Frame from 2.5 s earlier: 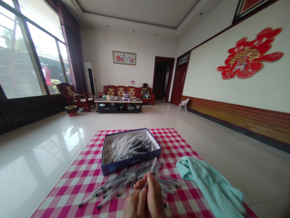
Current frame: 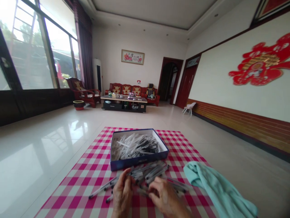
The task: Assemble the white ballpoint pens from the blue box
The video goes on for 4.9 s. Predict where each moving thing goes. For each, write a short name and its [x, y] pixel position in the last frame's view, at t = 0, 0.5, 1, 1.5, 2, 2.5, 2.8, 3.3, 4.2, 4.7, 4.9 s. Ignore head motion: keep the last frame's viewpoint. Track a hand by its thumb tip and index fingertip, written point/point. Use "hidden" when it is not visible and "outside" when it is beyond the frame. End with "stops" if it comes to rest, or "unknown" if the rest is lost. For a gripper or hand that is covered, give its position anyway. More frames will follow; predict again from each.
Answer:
translucent white pen barrel: hidden hidden hidden [155, 173] [158, 175] [159, 177] [159, 177] [159, 178] [158, 178] [161, 176] [161, 176]
left hand: [131, 175]/[130, 170] [141, 183]/[141, 175] [138, 177]/[136, 174] [149, 190]/[144, 179] [144, 185]/[146, 182] [143, 183]/[143, 193] [144, 183]/[145, 184] [142, 182]/[144, 186] [140, 181]/[140, 179] [124, 152]/[126, 148] [132, 159]/[134, 157]
right hand: [154, 192]/[150, 195] [152, 189]/[148, 190] [151, 179]/[149, 181] [160, 174]/[156, 168] [151, 178]/[149, 175] [150, 178]/[147, 181] [150, 178]/[148, 178] [149, 179]/[148, 178] [152, 177]/[150, 176] [150, 177]/[148, 177] [151, 176]/[148, 177]

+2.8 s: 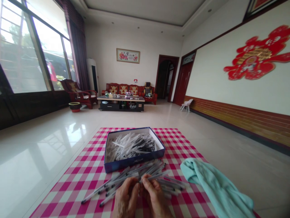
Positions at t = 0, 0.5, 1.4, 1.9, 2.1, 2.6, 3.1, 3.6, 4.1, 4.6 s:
translucent white pen barrel: [154, 177] [154, 178] [153, 177] [157, 175] [157, 175] [156, 176] [159, 176] [158, 177] [158, 176] [151, 168]
thin black ink refill: hidden hidden hidden hidden hidden [141, 178] [127, 169] [114, 151] hidden hidden
left hand: [138, 184]/[140, 185] [137, 182]/[139, 186] [135, 182]/[135, 180] [119, 152]/[121, 149] [127, 160]/[129, 157] [140, 180]/[140, 184] [117, 165]/[116, 166] [109, 158]/[106, 157] [126, 149]/[128, 147] [144, 163]/[146, 158]
right hand: [145, 178]/[144, 178] [144, 179]/[143, 178] [147, 177]/[145, 176] [145, 177]/[143, 177] [146, 176]/[143, 177] [147, 176]/[144, 175] [149, 174]/[147, 172] [148, 175]/[145, 175] [147, 176]/[144, 176] [140, 184]/[137, 189]

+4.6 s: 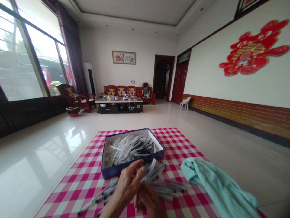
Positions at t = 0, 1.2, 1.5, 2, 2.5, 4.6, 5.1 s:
translucent white pen barrel: [150, 172] [150, 180] [150, 180] [151, 179] [151, 180] [151, 178] [150, 177]
left hand: [143, 167]/[144, 162] [136, 189]/[139, 184] [138, 188]/[138, 196] [139, 193]/[140, 198] [141, 191]/[140, 195] unknown
right hand: [139, 190]/[136, 195] [148, 178]/[145, 185] [148, 178]/[147, 188] [149, 177]/[145, 188] [149, 178]/[146, 188] [151, 177]/[147, 181] [150, 179]/[144, 182]

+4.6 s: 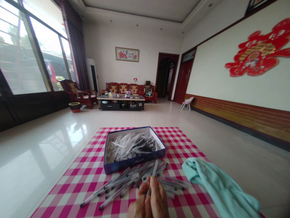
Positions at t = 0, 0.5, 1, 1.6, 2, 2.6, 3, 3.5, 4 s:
translucent white pen barrel: [153, 176] [152, 174] [145, 175] [115, 145] stops
translucent white pen barrel: hidden hidden hidden hidden hidden [142, 169] [145, 171] [152, 188] [150, 181]
right hand: [153, 175]/[148, 179] [152, 177]/[145, 179] [147, 181]/[141, 178] [140, 185]/[133, 193] [140, 185]/[135, 196] [140, 183]/[135, 193] [147, 180]/[147, 174] [147, 182]/[144, 176] [148, 177]/[141, 180]

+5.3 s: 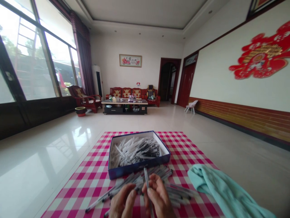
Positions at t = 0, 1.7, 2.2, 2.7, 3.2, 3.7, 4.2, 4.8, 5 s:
translucent white pen barrel: [148, 189] hidden [158, 189] stops

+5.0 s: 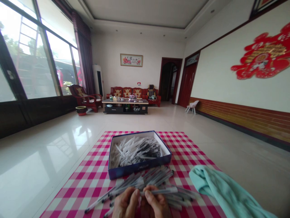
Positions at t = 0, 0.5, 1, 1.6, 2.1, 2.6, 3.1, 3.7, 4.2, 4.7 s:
translucent white pen barrel: [160, 191] [161, 189] [163, 187] [163, 186] [161, 186] [162, 186] [162, 186] [150, 184] [146, 183] [157, 189]
thin black ink refill: hidden hidden hidden hidden hidden [139, 188] [118, 155] hidden hidden hidden
left hand: [139, 191]/[137, 204] [136, 189]/[136, 200] [136, 188]/[137, 190] [123, 161]/[125, 160] [137, 181]/[140, 182] [134, 187]/[136, 193] [110, 163]/[111, 163] [129, 162]/[130, 160] [133, 168]/[132, 170] [142, 182]/[142, 186]
right hand: [146, 191]/[144, 191] [149, 187]/[148, 187] [153, 184]/[152, 183] [152, 184]/[152, 184] [152, 184]/[151, 184] [152, 184]/[151, 184] [151, 184]/[150, 185] [146, 191]/[139, 194] [156, 184]/[146, 181] [151, 185]/[147, 185]

